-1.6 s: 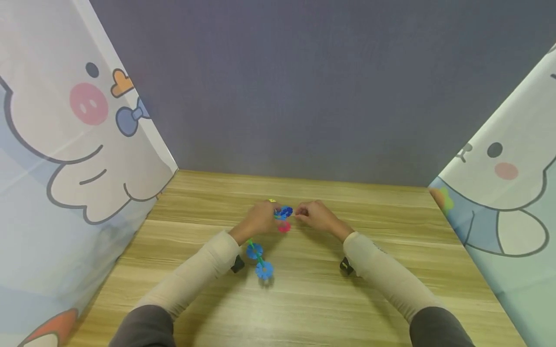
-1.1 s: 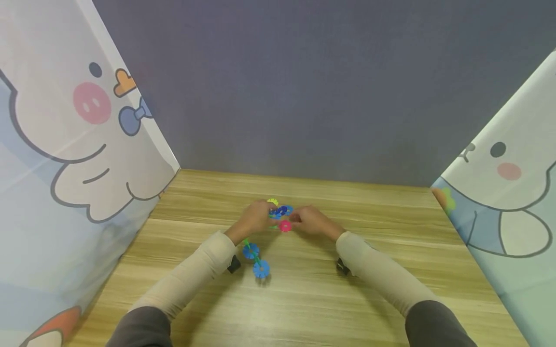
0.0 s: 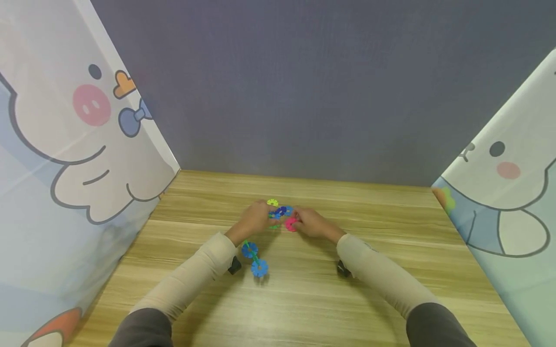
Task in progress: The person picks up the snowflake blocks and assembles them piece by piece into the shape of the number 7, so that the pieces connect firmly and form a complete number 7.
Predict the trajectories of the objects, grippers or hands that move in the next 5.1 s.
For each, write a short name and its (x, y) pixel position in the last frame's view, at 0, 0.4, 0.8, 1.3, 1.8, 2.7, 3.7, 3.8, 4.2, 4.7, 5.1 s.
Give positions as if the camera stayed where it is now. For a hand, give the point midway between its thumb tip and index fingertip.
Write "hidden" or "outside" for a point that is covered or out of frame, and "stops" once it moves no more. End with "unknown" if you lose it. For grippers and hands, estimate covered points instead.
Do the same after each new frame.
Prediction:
multicolored snowflake block assembly: (250, 247) (251, 247) (250, 247) (251, 247) (250, 247) (245, 244) (247, 210) (245, 211) (242, 211) (238, 211) (237, 213)
pink snowflake block: (291, 224) (294, 222) (295, 216) (296, 210) (296, 212) (295, 214) (289, 215) (289, 215) (287, 215) (281, 215) (278, 217)
right hand: (291, 226) (294, 220) (295, 214) (297, 209) (296, 210) (294, 212) (290, 214) (289, 215) (286, 215) (289, 212) (290, 208)

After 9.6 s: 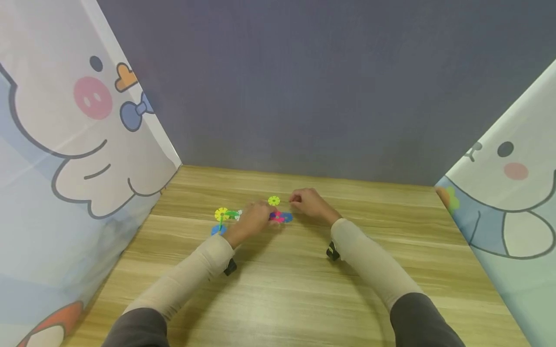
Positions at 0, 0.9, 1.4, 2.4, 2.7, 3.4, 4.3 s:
yellow snowflake block: (274, 200) (272, 200) (275, 201) (294, 205) (298, 211) stops
right hand: (289, 205) (272, 203) (276, 205) (294, 206) (298, 210) (301, 217) (298, 216)

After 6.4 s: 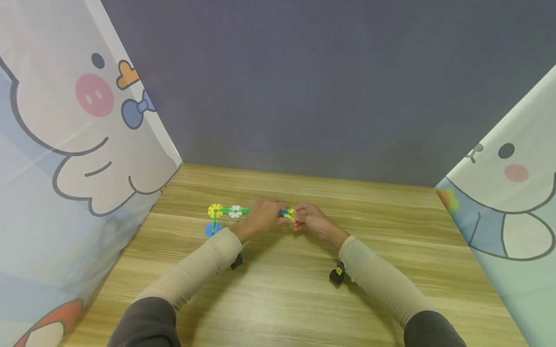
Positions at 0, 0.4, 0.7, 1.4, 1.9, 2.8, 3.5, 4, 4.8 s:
multicolored snowflake block assembly: (235, 211) (233, 211) (226, 211) (216, 209) (213, 208) (212, 208) (215, 209) stops
blue snowflake block: (283, 212) (281, 212) (274, 209) (265, 203) (261, 201) (260, 203) (264, 204) stops
yellow snowflake block: (290, 214) (288, 213) (282, 210) (273, 204) (269, 202) (268, 204) (272, 205) (275, 204) (277, 204)
green snowflake block: hidden hidden (276, 221) (276, 221) (274, 220) (279, 215) (282, 204) stops
left hand: (290, 218) (287, 217) (280, 214) (270, 208) (266, 205) (264, 206) (268, 208) (270, 208) (273, 208)
right hand: (291, 217) (288, 216) (288, 214) (284, 216) (276, 219) (279, 219) (281, 209) stops

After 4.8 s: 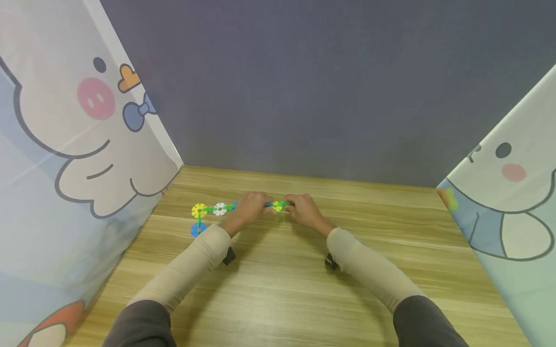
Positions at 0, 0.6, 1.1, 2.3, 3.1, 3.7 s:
multicolored snowflake block assembly: (220, 209) (226, 199) (250, 193) (266, 189) (288, 189) (301, 204)
pink snowflake block: hidden (265, 202) (275, 198) (296, 201) (308, 213) (312, 233)
blue snowflake block: (268, 204) (272, 201) (284, 199) (304, 204) (314, 220) (315, 241)
yellow snowflake block: (277, 205) (280, 204) (292, 202) (313, 208) (319, 227) (315, 250)
green snowflake block: (285, 203) (289, 202) (301, 201) (322, 209) (328, 232) (322, 258)
left hand: (273, 209) (270, 202) (252, 190) (238, 192) (257, 183) (275, 191)
right hand: (282, 210) (287, 207) (300, 206) (323, 215) (326, 238) (320, 265)

